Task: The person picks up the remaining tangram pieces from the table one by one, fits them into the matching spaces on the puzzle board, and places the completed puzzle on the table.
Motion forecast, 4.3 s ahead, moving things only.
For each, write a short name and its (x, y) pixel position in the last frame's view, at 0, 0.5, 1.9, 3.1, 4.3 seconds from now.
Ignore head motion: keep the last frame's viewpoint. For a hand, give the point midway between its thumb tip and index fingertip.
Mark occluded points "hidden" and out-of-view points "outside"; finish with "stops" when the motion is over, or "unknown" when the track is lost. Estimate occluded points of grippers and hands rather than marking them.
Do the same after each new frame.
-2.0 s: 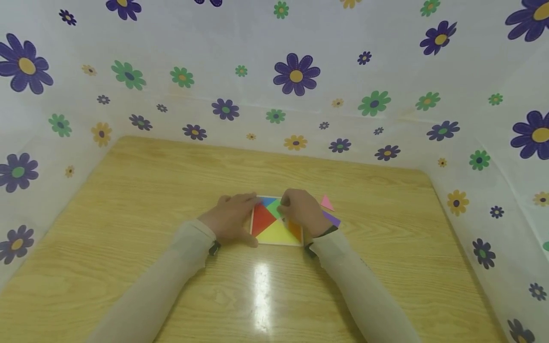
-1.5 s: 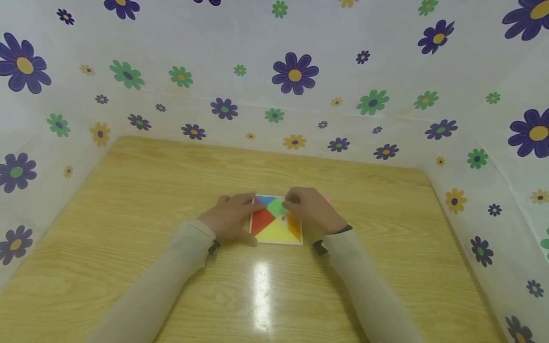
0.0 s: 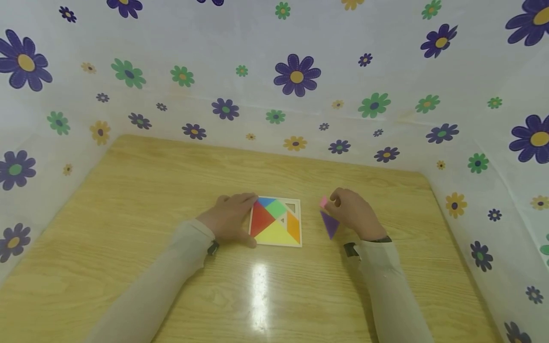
small pink triangle tangram piece: (324, 203) (325, 203) (323, 204) (324, 202) (299, 202)
right hand: (328, 204) (327, 210) (323, 205) (324, 199) (299, 202)

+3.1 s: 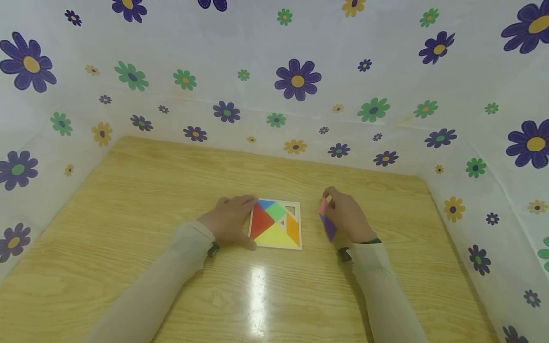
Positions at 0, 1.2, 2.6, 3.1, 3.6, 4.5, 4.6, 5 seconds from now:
small pink triangle tangram piece: (323, 205) (299, 204) (282, 221) stops
right hand: (324, 201) (299, 205) (285, 218) stops

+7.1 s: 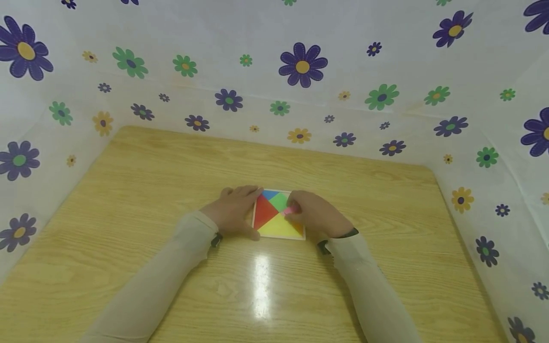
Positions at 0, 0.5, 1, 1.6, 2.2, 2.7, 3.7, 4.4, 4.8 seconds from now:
purple triangle tangram piece: (340, 220) (340, 220) (340, 220) (340, 220) (340, 220) (333, 214) (334, 214) (331, 191) (327, 194)
right hand: (288, 212) (287, 213) (295, 210) (291, 212) (300, 203) (332, 212) (334, 221) (331, 197) (327, 191)

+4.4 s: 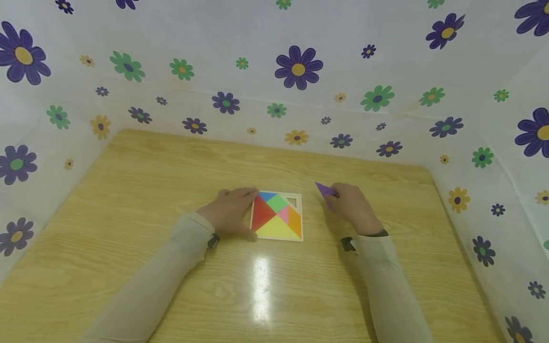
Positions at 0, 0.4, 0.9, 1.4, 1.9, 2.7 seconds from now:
purple triangle tangram piece: (326, 191) (322, 194) (315, 193) (313, 194) (302, 195) hidden
right hand: (328, 199) (324, 192) (321, 192) (319, 193) (307, 194) unknown

